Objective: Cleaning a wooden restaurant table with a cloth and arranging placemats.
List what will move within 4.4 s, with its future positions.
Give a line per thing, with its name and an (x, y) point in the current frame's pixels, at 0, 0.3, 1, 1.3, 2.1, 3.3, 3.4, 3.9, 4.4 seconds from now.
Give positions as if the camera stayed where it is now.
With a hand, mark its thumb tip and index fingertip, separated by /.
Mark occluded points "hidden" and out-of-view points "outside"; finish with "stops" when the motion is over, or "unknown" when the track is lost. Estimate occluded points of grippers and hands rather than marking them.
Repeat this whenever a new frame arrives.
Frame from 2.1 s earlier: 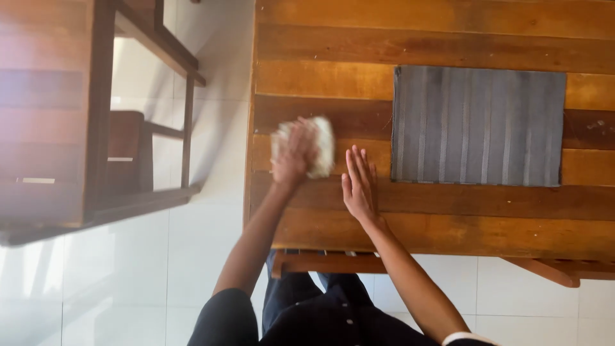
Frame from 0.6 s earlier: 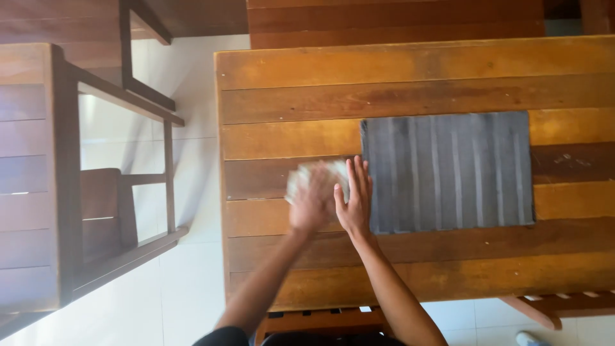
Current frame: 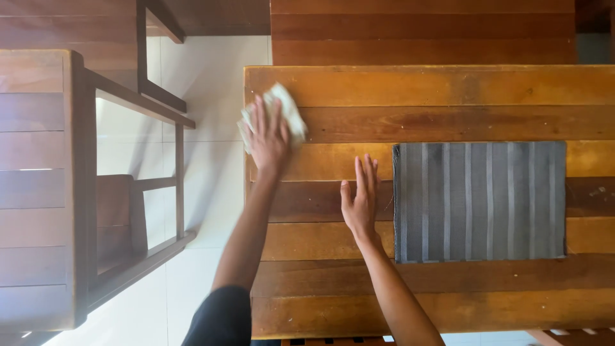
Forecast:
pale folded cleaning cloth: (273, 119) (319, 154) (442, 94) (286, 87) (349, 83) (239, 274) (231, 284) (189, 331) (56, 327)
left hand: (283, 120)/(278, 98) (321, 161)/(334, 138) (302, 135)/(273, 116) (306, 135)/(279, 116) (303, 141)/(271, 121) (210, 257)/(239, 248) (217, 275)/(228, 264) (157, 345)/(167, 331) outside/(27, 324)
right hand: (344, 180)/(359, 158) (326, 175)/(329, 151) (414, 90)/(440, 71) (273, 103)/(271, 77) (323, 90)/(338, 68) (222, 295)/(221, 261) (220, 306)/(215, 278) (195, 324)/(207, 290) (57, 322)/(67, 300)

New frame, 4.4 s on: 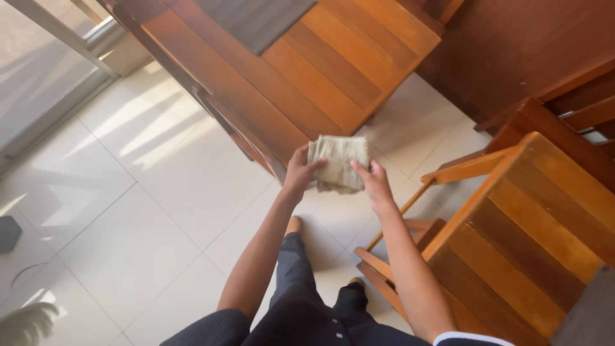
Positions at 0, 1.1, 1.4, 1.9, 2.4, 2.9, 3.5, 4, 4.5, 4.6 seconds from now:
pale folded cleaning cloth: (338, 163) (360, 86) (343, 58) (307, 58) (275, 85) (314, 92) (352, 88) (341, 114) (373, 87) (347, 93)
left hand: (325, 161)/(316, 146) (284, 137)/(273, 88) (281, 134)/(272, 86) (260, 100)/(245, 61) (257, 98)/(240, 59) (260, 103)/(243, 61) (289, 126)/(284, 83) (282, 122)/(284, 83) (281, 120)/(280, 104) (281, 121)/(281, 106)
right hand: (353, 161)/(352, 155) (359, 91)/(364, 70) (331, 65)/(340, 45) (299, 68)/(306, 44) (266, 103)/(261, 77) (308, 108)/(306, 83) (339, 97)/(350, 75) (333, 127)/(342, 104) (390, 88)/(377, 85) (386, 94)/(376, 97)

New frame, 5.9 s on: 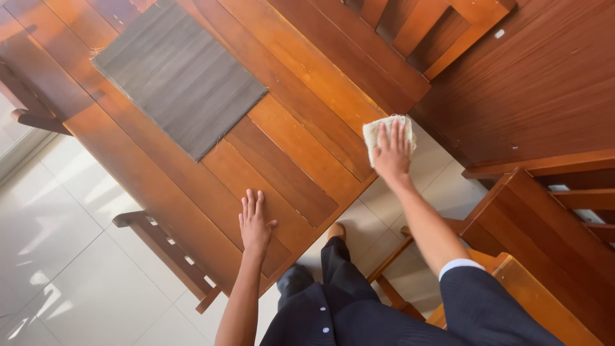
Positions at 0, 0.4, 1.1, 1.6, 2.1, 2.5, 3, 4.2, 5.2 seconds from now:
pale folded cleaning cloth: (388, 139) (304, 202) (343, 147) (319, 62) (313, 160) (344, 137) (354, 165) (302, 227) (284, 237)
left hand: (274, 223)/(260, 191) (274, 221)/(259, 190) (287, 185)/(257, 177) (287, 185)/(251, 178) (282, 199)/(254, 185) (281, 226)/(262, 210) (275, 216)/(258, 207) (269, 215)/(260, 202) (254, 212)/(259, 196)
right hand: (377, 143)/(383, 121) (295, 224)/(291, 197) (338, 162)/(331, 139) (310, 79)/(302, 56) (317, 181)/(301, 161) (329, 151)/(329, 125) (348, 185)/(340, 160) (289, 245)/(284, 222) (266, 254)/(267, 234)

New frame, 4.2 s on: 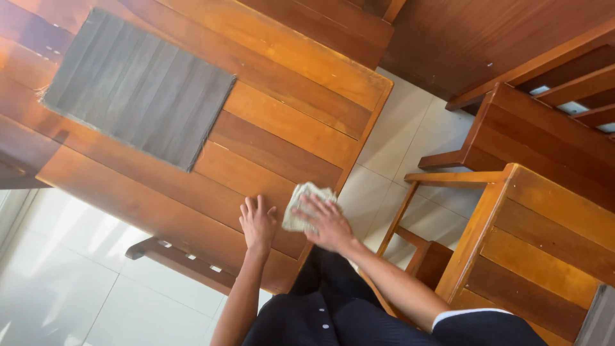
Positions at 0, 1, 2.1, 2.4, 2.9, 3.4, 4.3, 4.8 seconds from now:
pale folded cleaning cloth: (308, 208) (294, 223) (265, 243) (192, 208) (83, 158) (200, 223) outside (64, 151)
left hand: (274, 207)/(261, 197) (257, 209)/(257, 191) (144, 197)/(140, 178) (134, 193)/(135, 174) (51, 155)/(56, 141) (49, 164)/(50, 142) outside outside
right hand: (302, 229)/(290, 208) (283, 245)/(277, 226) (250, 264)/(244, 242) (177, 234)/(167, 212) (59, 180)/(53, 160) (182, 241)/(185, 221) outside (46, 172)/(46, 153)

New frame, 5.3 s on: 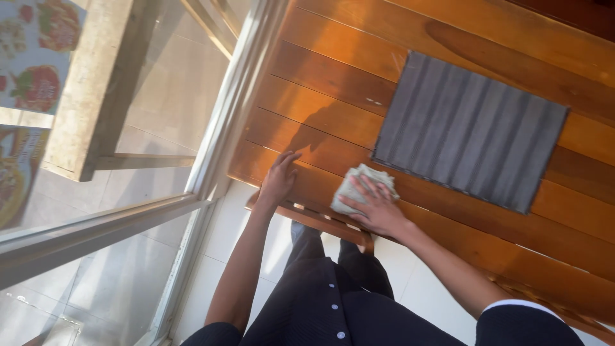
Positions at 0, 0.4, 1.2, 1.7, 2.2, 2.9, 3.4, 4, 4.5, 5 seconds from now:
pale folded cleaning cloth: (363, 191) (260, 141) (307, 120) (327, 142) (353, 1) outside (305, 71) outside (399, 35) outside
gray striped placemat: (469, 132) (469, 132) (469, 132) (469, 132) (469, 132) (469, 132) (469, 132) (469, 132) (474, 125) (480, 97)
left hand: (296, 175)/(300, 156) (232, 155)/(227, 137) (248, 150)/(242, 137) (300, 107)/(289, 84) (297, 113)/(287, 89) (297, 113)/(288, 90) (297, 116)/(284, 93) (298, 112)/(287, 86) (335, 61)/(324, 15) (332, 68)/(322, 22)
right hand: (351, 217)/(339, 198) (250, 168)/(234, 150) (296, 148)/(284, 130) (317, 170)/(304, 152) (332, 23)/outside (374, 10)/outside (292, 96)/(281, 75) (337, 0)/outside (382, 57)/(379, 34) (316, 4)/outside

